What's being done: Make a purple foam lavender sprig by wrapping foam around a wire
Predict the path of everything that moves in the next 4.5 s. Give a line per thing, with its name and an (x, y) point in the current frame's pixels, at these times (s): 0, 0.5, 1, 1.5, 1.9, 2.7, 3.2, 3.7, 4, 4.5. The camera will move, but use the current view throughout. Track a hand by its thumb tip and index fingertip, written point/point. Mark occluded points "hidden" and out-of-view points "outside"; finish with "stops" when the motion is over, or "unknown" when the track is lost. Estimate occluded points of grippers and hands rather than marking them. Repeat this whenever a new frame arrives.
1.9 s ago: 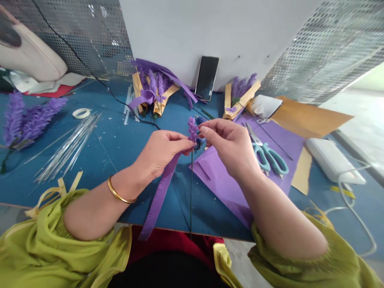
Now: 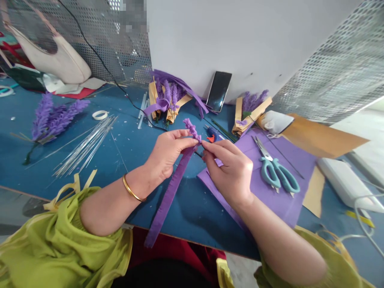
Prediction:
purple foam lavender sprig on wire with trailing strip: (197, 140) (201, 140) (200, 141) (198, 140) (199, 141) (199, 137) (209, 140) (206, 139) (201, 138) (206, 139)
left hand: (201, 141)/(197, 137) (201, 138)/(204, 142) (204, 141)/(203, 145) (205, 140)/(200, 146) (204, 141)/(203, 144) (203, 140)/(204, 144) (207, 141)/(209, 147) (208, 144)/(207, 147) stops
right hand: (210, 150)/(199, 144) (214, 150)/(204, 142) (215, 151)/(202, 144) (207, 153)/(196, 146) (211, 145)/(205, 140) (202, 141)/(200, 136) (211, 135)/(212, 141) (205, 138)/(209, 141) (201, 139)/(207, 142) (210, 141)/(209, 138)

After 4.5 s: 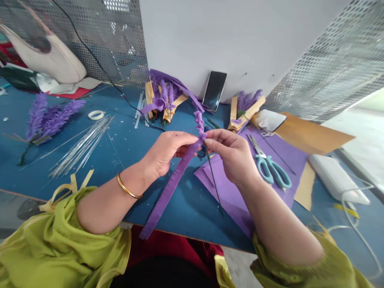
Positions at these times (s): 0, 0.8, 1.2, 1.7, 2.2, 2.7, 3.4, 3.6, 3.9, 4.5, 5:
purple foam lavender sprig on wire with trailing strip: (202, 137) (202, 137) (200, 137) (200, 135) (198, 137) (198, 135) (197, 136) (199, 139) (199, 141) (200, 144) (200, 145)
left hand: (201, 138)/(202, 143) (197, 134)/(199, 140) (203, 140)/(200, 139) (204, 140)/(199, 140) (202, 141)/(199, 141) (200, 138)/(199, 136) (194, 121)/(196, 124) (200, 126)/(199, 129) (201, 131)/(198, 132) (203, 137)/(199, 140) (206, 138)/(200, 142)
right hand: (205, 139)/(204, 136) (201, 147)/(206, 142) (204, 143)/(205, 139) (205, 133)/(203, 136) (213, 132)/(209, 135) (222, 133)/(225, 134) (200, 145)/(203, 143) (202, 146)/(204, 140) (205, 146)/(202, 147) (205, 145)/(203, 142) (207, 147)/(202, 149)

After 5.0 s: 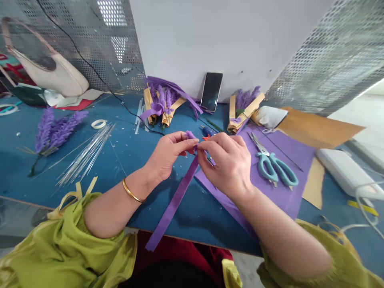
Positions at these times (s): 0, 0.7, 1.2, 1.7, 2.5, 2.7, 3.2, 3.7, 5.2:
purple foam lavender sprig on wire with trailing strip: (196, 147) (196, 147) (197, 147) (196, 148) (196, 148) (195, 146) (200, 140) (191, 138) (175, 127)
left hand: (202, 140)/(196, 144) (199, 143)/(196, 144) (199, 141)/(195, 141) (201, 144)/(197, 142) (200, 137)/(199, 139) (197, 132)/(198, 137) (193, 126)/(201, 137) (200, 137)/(200, 141) (176, 120)/(176, 122)
right hand: (204, 149)/(198, 152) (204, 148)/(202, 150) (200, 150)/(199, 154) (197, 150)/(198, 154) (196, 150)/(196, 147) (197, 147)/(196, 146) (202, 142)/(201, 143) (198, 146)/(199, 149) (203, 139)/(217, 142)

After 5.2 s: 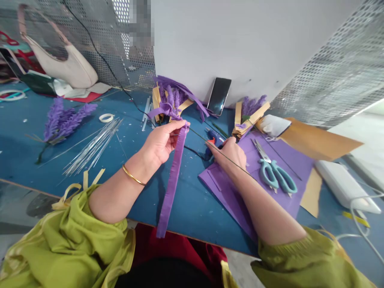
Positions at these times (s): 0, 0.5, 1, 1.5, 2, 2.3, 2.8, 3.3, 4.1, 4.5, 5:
purple foam lavender sprig on wire with trailing strip: (185, 127) (190, 131) (192, 135) (187, 131) (183, 127) stops
blue hot glue gun: (215, 138) (217, 140) (226, 127) (248, 122) (229, 133) (219, 140) (220, 140) (219, 141) (216, 145) (215, 147) (213, 149)
left hand: (188, 121)/(187, 123) (192, 124)/(193, 127) (194, 129)/(195, 133) (191, 126)/(190, 130) (188, 122)/(187, 126) stops
right hand: (209, 141)/(222, 145) (210, 145)/(220, 156) (222, 139)/(224, 139) (231, 134)/(232, 129) (220, 144)/(215, 145) (216, 148)/(214, 148) (215, 148)/(217, 149) (214, 150)/(216, 149) (210, 155)/(217, 151) (209, 157)/(216, 152) (209, 158)/(217, 155)

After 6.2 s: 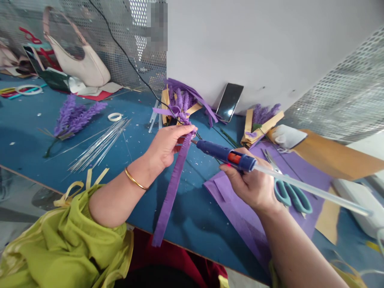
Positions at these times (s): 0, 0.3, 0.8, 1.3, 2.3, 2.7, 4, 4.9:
purple foam lavender sprig on wire with trailing strip: (191, 132) (191, 132) (190, 131) (190, 131) (190, 130) (190, 130) (194, 134) (222, 152)
blue hot glue gun: (226, 155) (226, 156) (223, 159) (220, 162) (219, 164) hidden (244, 145) hidden
left hand: (197, 126)/(196, 130) (197, 126)/(195, 130) (196, 125)/(194, 129) (196, 125)/(193, 128) (195, 124)/(193, 128) (194, 124)/(193, 128) (200, 129)/(197, 133) (231, 152)/(228, 154)
right hand: (219, 164)/(227, 161) (219, 165)/(228, 162) (218, 167)/(225, 164) (216, 170)/(225, 167) (215, 173)/(225, 170) unknown

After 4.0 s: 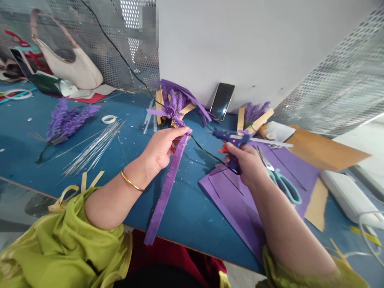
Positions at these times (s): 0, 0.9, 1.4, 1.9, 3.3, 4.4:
purple foam lavender sprig on wire with trailing strip: (187, 134) (214, 149) (207, 148) (211, 146) (212, 153) (210, 149)
blue hot glue gun: (235, 142) hidden hidden hidden (207, 138) hidden
left hand: (192, 128)/(190, 132) (222, 149)/(219, 151) (214, 147)/(211, 149) (214, 144)/(215, 150) (212, 157)/(209, 158) (208, 152)/(210, 155)
right hand: (226, 141)/(225, 149) (216, 145)/(209, 141) (211, 148)/(207, 140) (214, 146)/(208, 139) (213, 153)/(214, 146) (212, 148)/(208, 139)

